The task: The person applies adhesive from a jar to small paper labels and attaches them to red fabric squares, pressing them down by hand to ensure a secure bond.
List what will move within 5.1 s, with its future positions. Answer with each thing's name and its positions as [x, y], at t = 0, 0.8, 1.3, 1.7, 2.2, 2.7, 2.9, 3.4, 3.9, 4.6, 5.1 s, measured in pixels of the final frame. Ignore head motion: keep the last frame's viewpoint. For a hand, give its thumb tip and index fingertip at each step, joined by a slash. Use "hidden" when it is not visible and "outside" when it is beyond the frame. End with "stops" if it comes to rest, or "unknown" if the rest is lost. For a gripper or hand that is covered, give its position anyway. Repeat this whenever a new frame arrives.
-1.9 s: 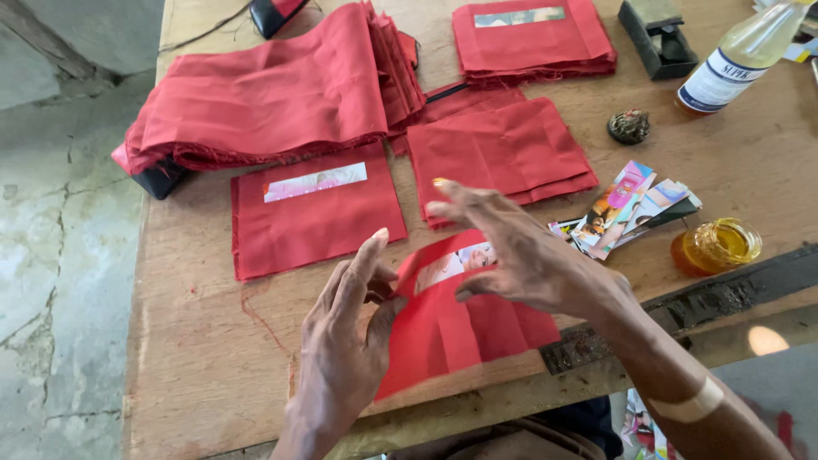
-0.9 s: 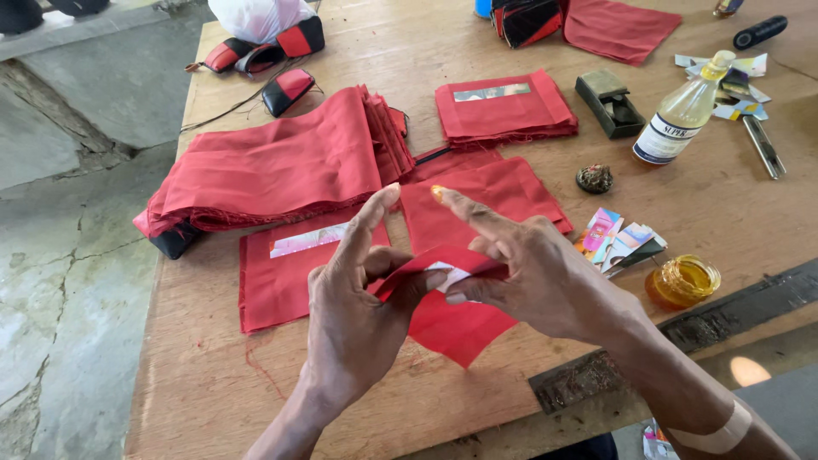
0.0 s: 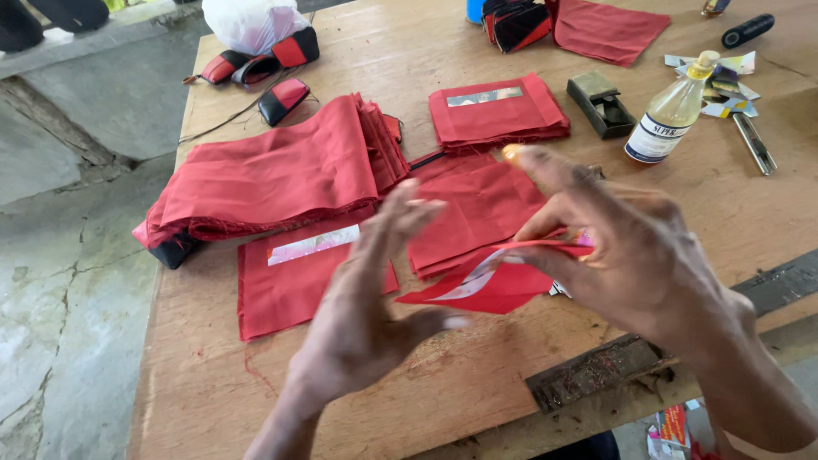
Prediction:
red fabric square with face-picture label: [492, 277] [516, 248] [484, 266] [419, 271] [309, 237] [314, 266] stops
pink and orange paper label with white-green reverse: [575, 239] [575, 239] [575, 239] [575, 239] [575, 239] [575, 239] [575, 239] [575, 239] [575, 239] [593, 233] [569, 229]
left hand: [460, 328]/[396, 186] [428, 250]/[427, 224] [444, 280]/[480, 239] [365, 238]/[373, 216] [215, 225]/[169, 176] [252, 259]/[211, 219] [251, 260]/[210, 216] [227, 252]/[212, 211] [431, 258]/[425, 227] [580, 271]/[558, 250] [570, 260]/[570, 231]
right hand: [516, 256]/[520, 158] [609, 225]/[615, 158] [474, 271]/[459, 171] [484, 248]/[485, 170] [385, 192]/[395, 128] [367, 221]/[375, 172] [377, 216]/[371, 176] [406, 237]/[399, 187] [509, 393]/[496, 335] [603, 389]/[610, 333] [623, 382]/[640, 313]

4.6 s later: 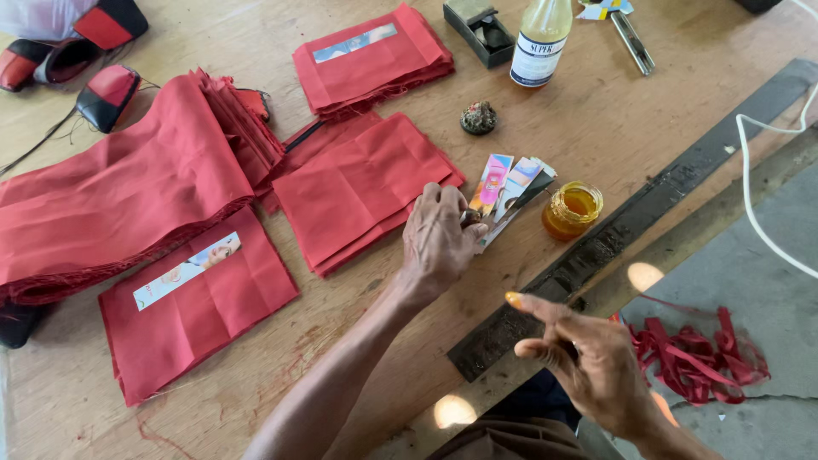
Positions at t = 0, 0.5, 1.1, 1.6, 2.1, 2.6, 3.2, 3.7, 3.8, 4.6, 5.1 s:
pink and orange paper label with white-green reverse: [489, 187] [460, 191] [507, 263] [539, 296] [540, 296] [539, 300] [529, 305] stops
left hand: [486, 229]/[460, 213] [467, 225]/[460, 193] [472, 302]/[484, 287] [514, 322]/[519, 308] [521, 329]/[524, 309] [520, 331]/[526, 304] [492, 348]/[480, 321] [491, 366]/[469, 322] [483, 394]/[470, 321] [476, 389]/[460, 310] [475, 388]/[454, 307]
right hand: [523, 351]/[520, 291] [540, 340]/[544, 264] [583, 311]/[600, 246] [640, 293]/[645, 245] [610, 295]/[604, 239] [608, 296]/[598, 238] [601, 293]/[592, 238] [593, 299]/[597, 231] [598, 293]/[596, 228] [601, 244]/[586, 197] [591, 346]/[591, 253]

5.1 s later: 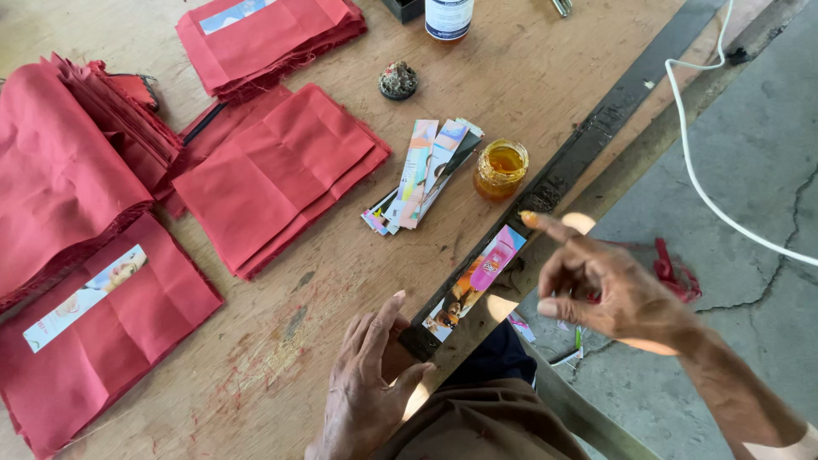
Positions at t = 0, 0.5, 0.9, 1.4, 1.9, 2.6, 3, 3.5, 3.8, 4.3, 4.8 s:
pink and orange paper label with white-green reverse: [474, 282] [474, 282] [474, 282] [474, 282] [474, 282] [474, 282] [474, 282] [476, 277] [474, 281] [478, 276] [497, 255]
left hand: [430, 371]/[397, 292] [428, 369]/[394, 292] [430, 367]/[398, 289] [430, 368]/[399, 290] [431, 366]/[399, 290] [429, 368]/[398, 288] [435, 363]/[403, 312] [448, 349]/[424, 324] [445, 347]/[430, 325] [442, 337]/[442, 323] [431, 342]/[414, 312]
right hand: [540, 310]/[532, 213] [522, 329]/[517, 235] [487, 383]/[453, 292] [529, 326]/[522, 232] [527, 318]/[510, 238] [506, 352]/[446, 297] [508, 358]/[443, 309] [529, 341]/[459, 295] [560, 292]/[510, 249] [507, 329]/[503, 259] [452, 318]/[454, 301]

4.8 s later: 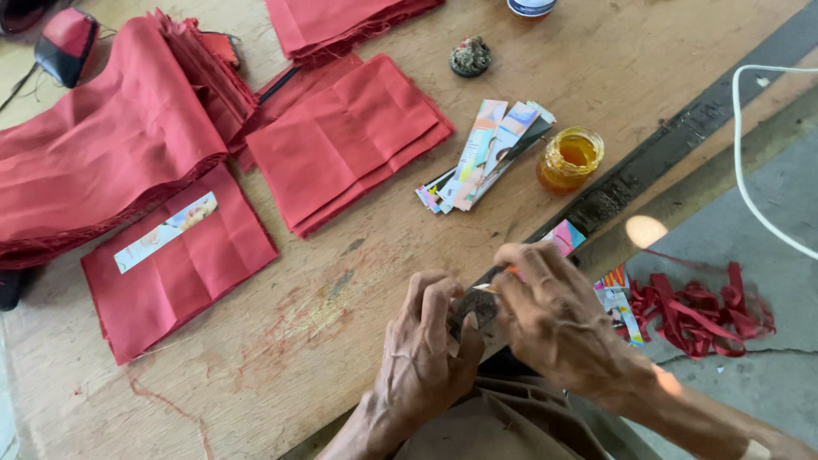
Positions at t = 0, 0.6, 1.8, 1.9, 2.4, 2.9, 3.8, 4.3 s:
pink and orange paper label with white-green reverse: [552, 243] [617, 207] [506, 228] [510, 227] [483, 262] [437, 332] [334, 279] [334, 266]
red fabric square: [346, 142] [346, 142] [309, 149] [293, 203] [355, 294] [345, 302] stops
left hand: [470, 321]/[458, 289] [387, 240]/[388, 211] [308, 206]/[322, 190] [318, 261]/[332, 243] [371, 381]/[375, 347] [315, 367]/[361, 318] [280, 317]/[270, 324] [288, 300]/[277, 310]
right hand: [495, 301]/[499, 284] [631, 219]/[659, 206] [523, 240]/[537, 214] [528, 240]/[546, 216] [504, 272]/[518, 245] [479, 330]/[464, 304] [386, 255]/[394, 243] [379, 244]/[389, 233]

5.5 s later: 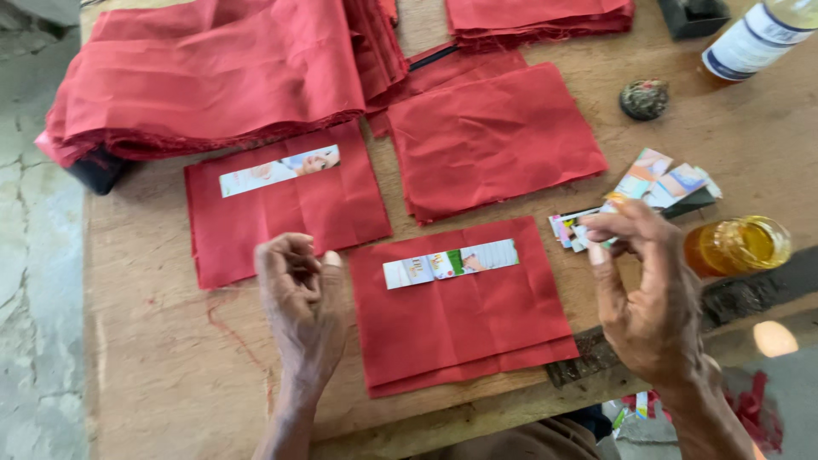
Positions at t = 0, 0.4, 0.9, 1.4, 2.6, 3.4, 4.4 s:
left hand: [331, 251]/[313, 241] [353, 262]/[284, 227] [397, 287]/[320, 233] [392, 285]/[316, 231] stops
right hand: [600, 248]/[629, 202] [586, 260]/[623, 212] [543, 285]/[559, 230] [546, 287]/[562, 229] [511, 305]/[514, 255] [516, 299]/[538, 236] [397, 325]/[413, 252]

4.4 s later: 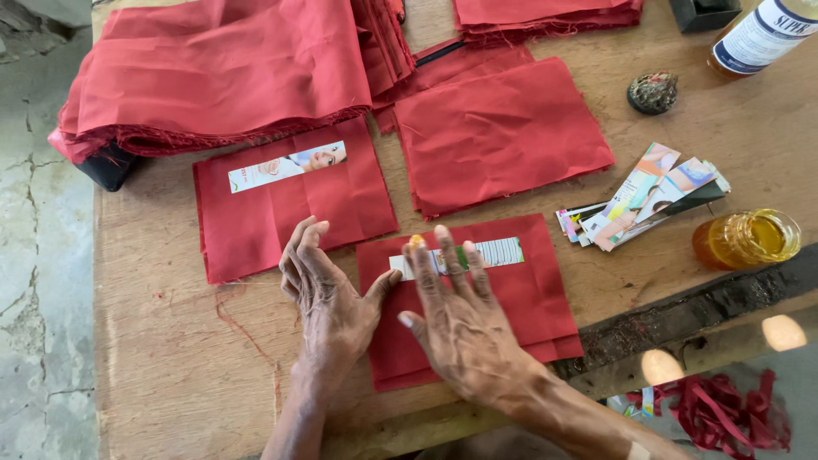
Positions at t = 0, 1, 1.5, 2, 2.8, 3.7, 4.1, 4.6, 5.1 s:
pink and orange paper label with white-green reverse: [456, 258] [456, 258] [456, 258] [456, 258] [460, 267] [443, 299] [453, 282] [464, 255] [524, 282]
red fabric square: [468, 302] [468, 302] [468, 302] [468, 302] [458, 312] [459, 331] [463, 316] [462, 296] [524, 336]
left hand: [396, 277]/[322, 223] [454, 310]/[413, 251] [423, 309]/[394, 256] [441, 305]/[411, 241] [392, 282]/[378, 279] [478, 358]/[322, 190] [413, 276]/[318, 145] [366, 291]/[291, 189] [515, 288]/[498, 146]
right hand: [404, 315]/[420, 242] [528, 296]/[541, 234] [456, 309]/[463, 246] [554, 295]/[575, 231] [495, 303]/[527, 232] [452, 323]/[427, 164] [469, 294]/[485, 135] [603, 218]/[642, 97] [570, 275]/[620, 154]

